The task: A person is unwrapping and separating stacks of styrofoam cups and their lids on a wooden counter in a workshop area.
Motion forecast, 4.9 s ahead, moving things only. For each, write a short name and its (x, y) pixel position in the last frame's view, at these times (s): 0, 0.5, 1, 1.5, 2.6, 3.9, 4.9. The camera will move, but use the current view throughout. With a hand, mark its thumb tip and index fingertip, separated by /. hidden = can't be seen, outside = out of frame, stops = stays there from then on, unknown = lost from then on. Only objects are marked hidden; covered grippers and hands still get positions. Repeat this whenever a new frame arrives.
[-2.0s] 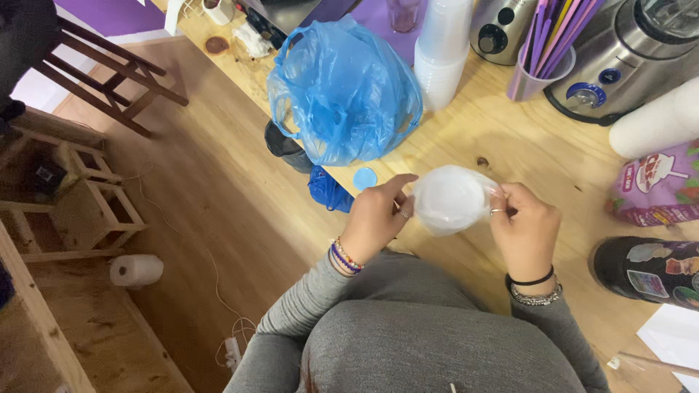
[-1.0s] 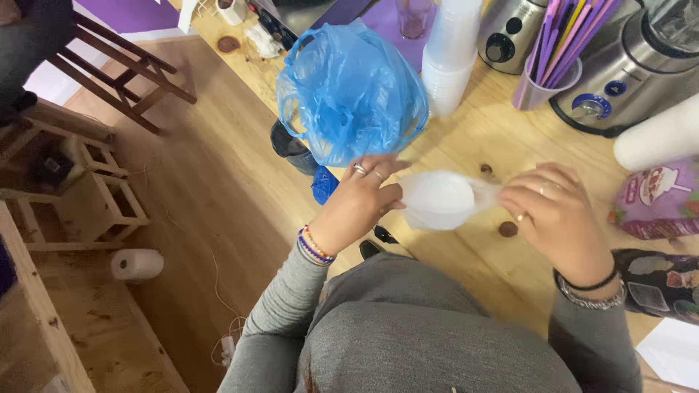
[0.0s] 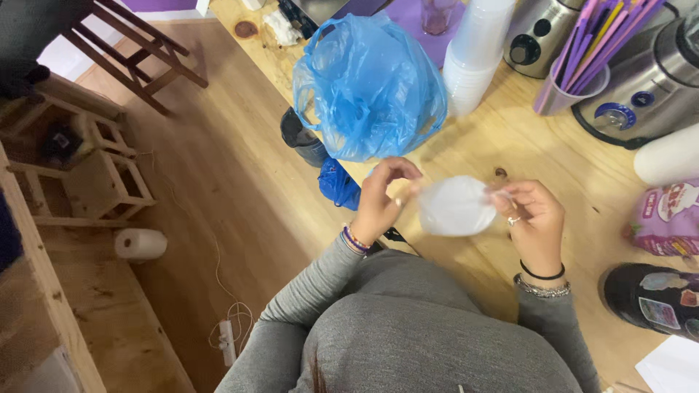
short cup stack in clear wrapper: (457, 206) (450, 206) (461, 210) (557, 246) (499, 185) (522, 177) (522, 177)
tall stack of translucent cups: (476, 55) (476, 55) (476, 55) (476, 55) (476, 55) (476, 55) (494, 104)
blue plastic bag: (377, 87) (377, 87) (383, 100) (446, 168) (482, 177) stops
left hand: (424, 194)/(418, 179) (438, 197)/(438, 175) (363, 115)/(359, 106) (400, 138)/(355, 108) (366, 260)/(389, 193) (446, 87)/(428, 53) (479, 54)/(467, 77)
right hand: (494, 202)/(499, 196) (429, 232)/(459, 186) (456, 236)/(486, 181) (591, 271)/(606, 229) (499, 189)/(551, 168) (561, 113)/(536, 81) (502, 139)/(537, 94)

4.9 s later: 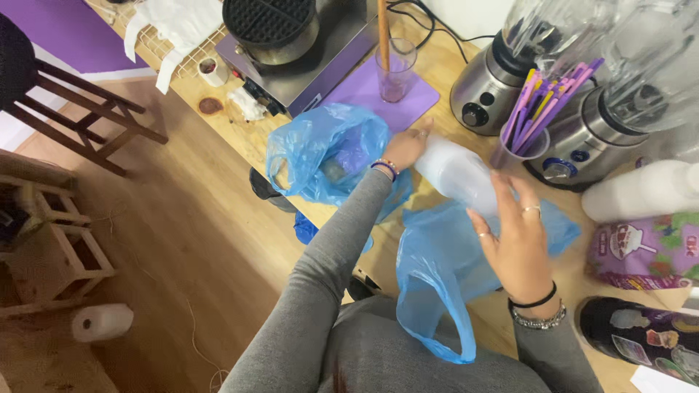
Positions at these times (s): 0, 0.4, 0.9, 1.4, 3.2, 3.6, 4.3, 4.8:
tall stack of translucent cups: (459, 175) (616, 257) (540, 363) (552, 346) (500, 212) (500, 212) (500, 212) (479, 188)
blue plastic bag: (459, 257) (459, 257) (459, 257) (497, 257) (485, 247) (485, 247) (467, 246) (474, 204)
blue plastic bag with loop handles: (330, 155) (330, 155) (330, 155) (330, 155) (341, 168) (310, 190) (192, 353) (191, 352)
left hand: (437, 125)/(428, 140) (495, 203)/(512, 158) outside (444, 352)/(478, 306) (314, 215)/(291, 201) (234, 232)/(241, 231) outside (206, 326)/(203, 340)
right hand: (474, 216)/(498, 179) outside (487, 276)/(499, 257) (624, 339)/(559, 291) unknown

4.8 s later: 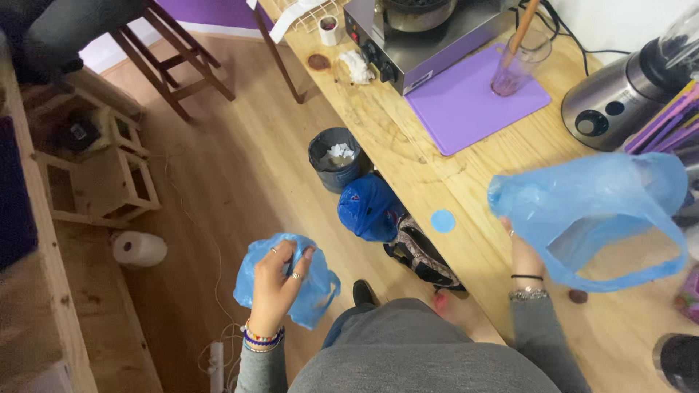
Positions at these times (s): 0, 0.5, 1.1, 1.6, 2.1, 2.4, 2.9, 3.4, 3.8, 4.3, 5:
tall stack of translucent cups: (584, 202) (564, 157) (571, 144) (579, 129) stops
blue plastic bag: (590, 213) (572, 160) (560, 130) stops
blue plastic bag with loop handles: (289, 278) (323, 251) (336, 212) (336, 224) (422, 267) (529, 318) (568, 363) (666, 381) (654, 363) (666, 391) (634, 313)
small round blue lid: (442, 222) (442, 222) (442, 222) (438, 172) stops
left hand: (309, 258)/(302, 270) (310, 244)/(301, 258) (291, 252)/(313, 247) (321, 279)/(338, 272) (474, 352)/(482, 349) (392, 285)/(390, 269) (489, 264)/(486, 264) (570, 225)/(540, 207) (558, 260)/(573, 248) (510, 271)/(532, 271) (493, 216)/(522, 209)
right hand: (495, 209)/(515, 232) (495, 183)/(519, 195) (500, 213)/(510, 197) (429, 226)/(429, 195) (459, 285)/(472, 256) (677, 374)/(693, 355) outside (606, 310)/(608, 305) outside unknown

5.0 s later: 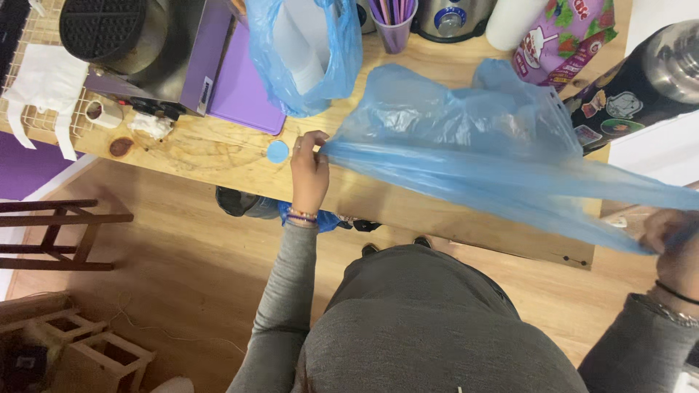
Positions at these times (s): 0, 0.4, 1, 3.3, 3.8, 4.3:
blue plastic bag with loop handles: (464, 147) (463, 148) (426, 161) (466, 168) (446, 187) (445, 163)
left hand: (316, 166)/(326, 144) (324, 187)/(340, 162) (317, 221)/(335, 194) (321, 130)/(301, 125) (299, 197)/(295, 193) (305, 182)/(316, 167)
right hand: (693, 216)/(664, 246) (676, 231)/outside (515, 234)/(524, 211) unknown

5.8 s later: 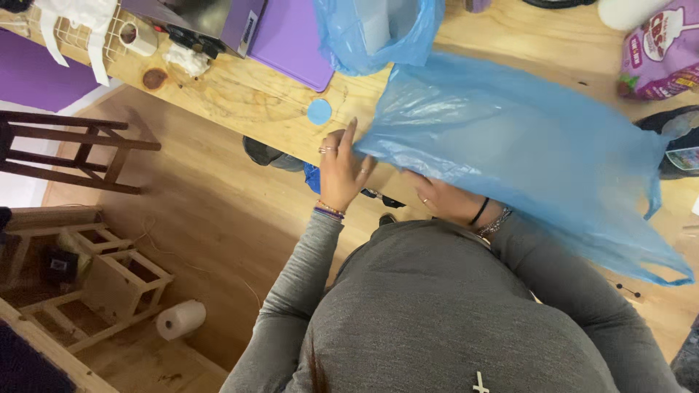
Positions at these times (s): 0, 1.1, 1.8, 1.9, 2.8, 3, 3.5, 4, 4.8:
blue plastic bag with loop handles: (513, 153) (503, 147) (530, 151) (530, 150) (589, 164) (595, 155) (592, 151) (610, 154) (610, 157)
left hand: (366, 157)/(358, 127) (347, 163)/(360, 130) (386, 175)/(403, 151) (442, 194)/(455, 177) outside outside outside outside outside
right hand: (422, 197)/(402, 173) (583, 252)/(581, 254) (674, 300)/(697, 307) (663, 296)/(687, 300) outside outside outside outside outside

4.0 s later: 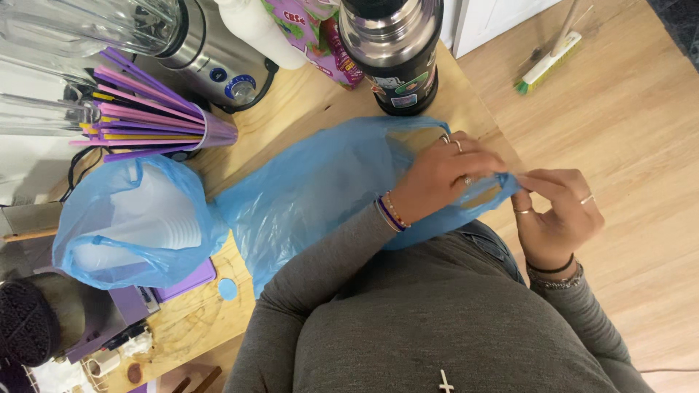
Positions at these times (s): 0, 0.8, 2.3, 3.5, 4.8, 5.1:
blue plastic bag with loop handles: (319, 188) (322, 189) (318, 196) (316, 205) (319, 201) (322, 200)
left hand: (489, 172)/(505, 172) (469, 164)/(504, 152) (378, 232)/(398, 216) (253, 297)/(255, 272) (464, 197)/(485, 178) (467, 181)/(482, 169)
right hand: (515, 183)/(521, 188) (521, 184)/(525, 189) (522, 176)/(515, 175) (534, 169)/(513, 167) (522, 188)/(509, 179) (521, 174)/(529, 166)

